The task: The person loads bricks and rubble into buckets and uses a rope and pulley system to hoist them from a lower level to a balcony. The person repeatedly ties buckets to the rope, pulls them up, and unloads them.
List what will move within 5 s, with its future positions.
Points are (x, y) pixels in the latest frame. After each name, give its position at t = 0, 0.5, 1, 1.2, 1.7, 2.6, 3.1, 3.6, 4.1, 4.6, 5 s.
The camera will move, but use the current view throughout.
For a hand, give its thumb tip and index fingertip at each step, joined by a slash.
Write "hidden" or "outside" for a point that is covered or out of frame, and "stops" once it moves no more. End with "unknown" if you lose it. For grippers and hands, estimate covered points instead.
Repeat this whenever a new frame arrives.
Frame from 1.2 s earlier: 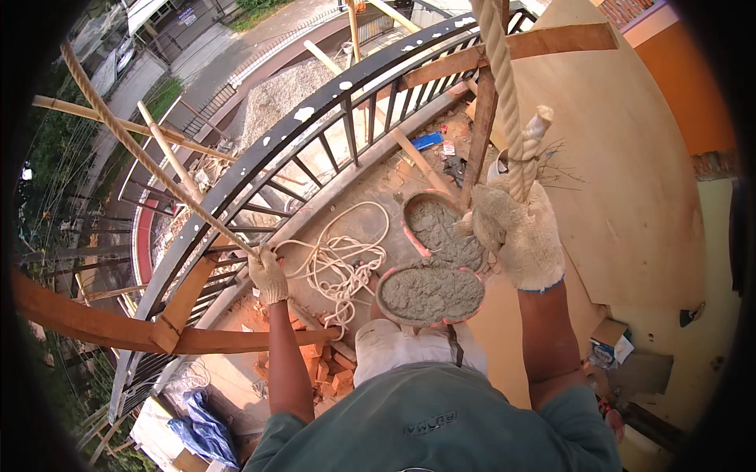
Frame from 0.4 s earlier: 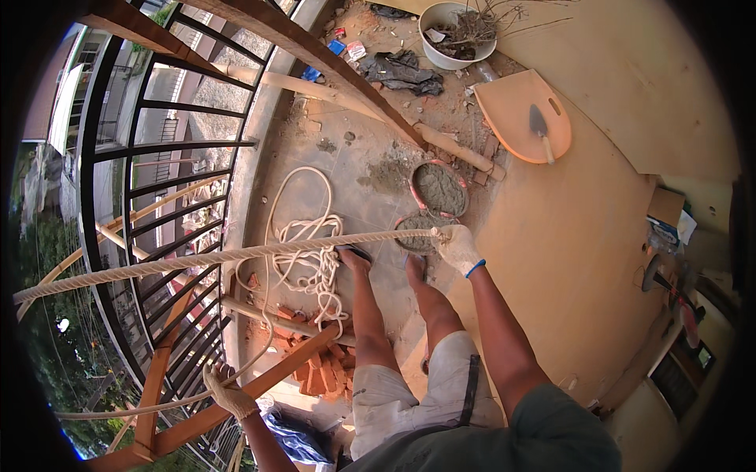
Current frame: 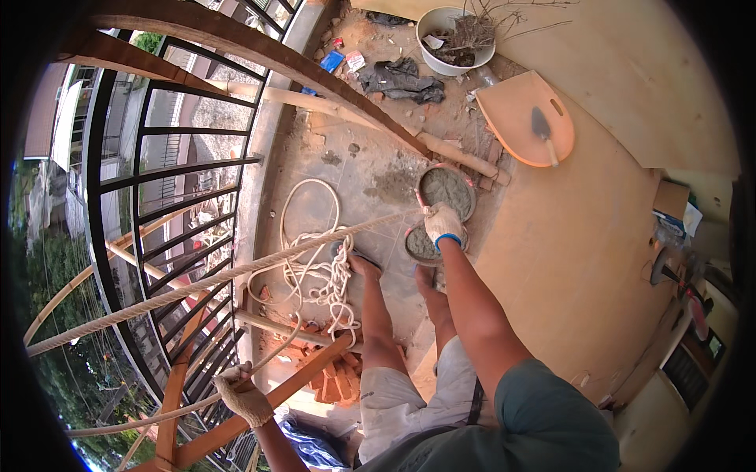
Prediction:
thick beige rope: (272, 260) (267, 259) (242, 243) (139, 266) (43, 229) (80, 270) (60, 261) (47, 293) (44, 262) (47, 287) (33, 216)
left hand: (216, 379)/(236, 379) (206, 378)/(220, 380) (199, 393)/(199, 378) (189, 389)/(189, 376) (175, 336)/(181, 334) (133, 351)/(139, 350) (135, 333)/(144, 327) (131, 324)/(139, 318) (131, 353)/(144, 360) (109, 376)/(122, 381) (118, 407)/(121, 401)
right hand: (426, 210)/(435, 210) (456, 228)/(462, 225) (485, 235)/(490, 231) (346, 243)/(366, 227) unknown

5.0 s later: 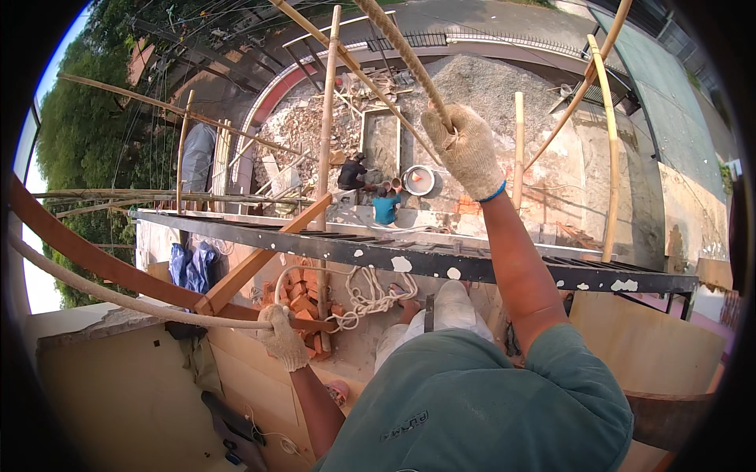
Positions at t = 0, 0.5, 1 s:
thick beige rope: (431, 92) (457, 99) (309, 150)
left hand: (273, 308)/(282, 311) (319, 295)/(327, 299) (303, 244)/(305, 250)
right hand: (430, 124)/(442, 128) (442, 131)/(451, 142) (454, 128)/(464, 129)

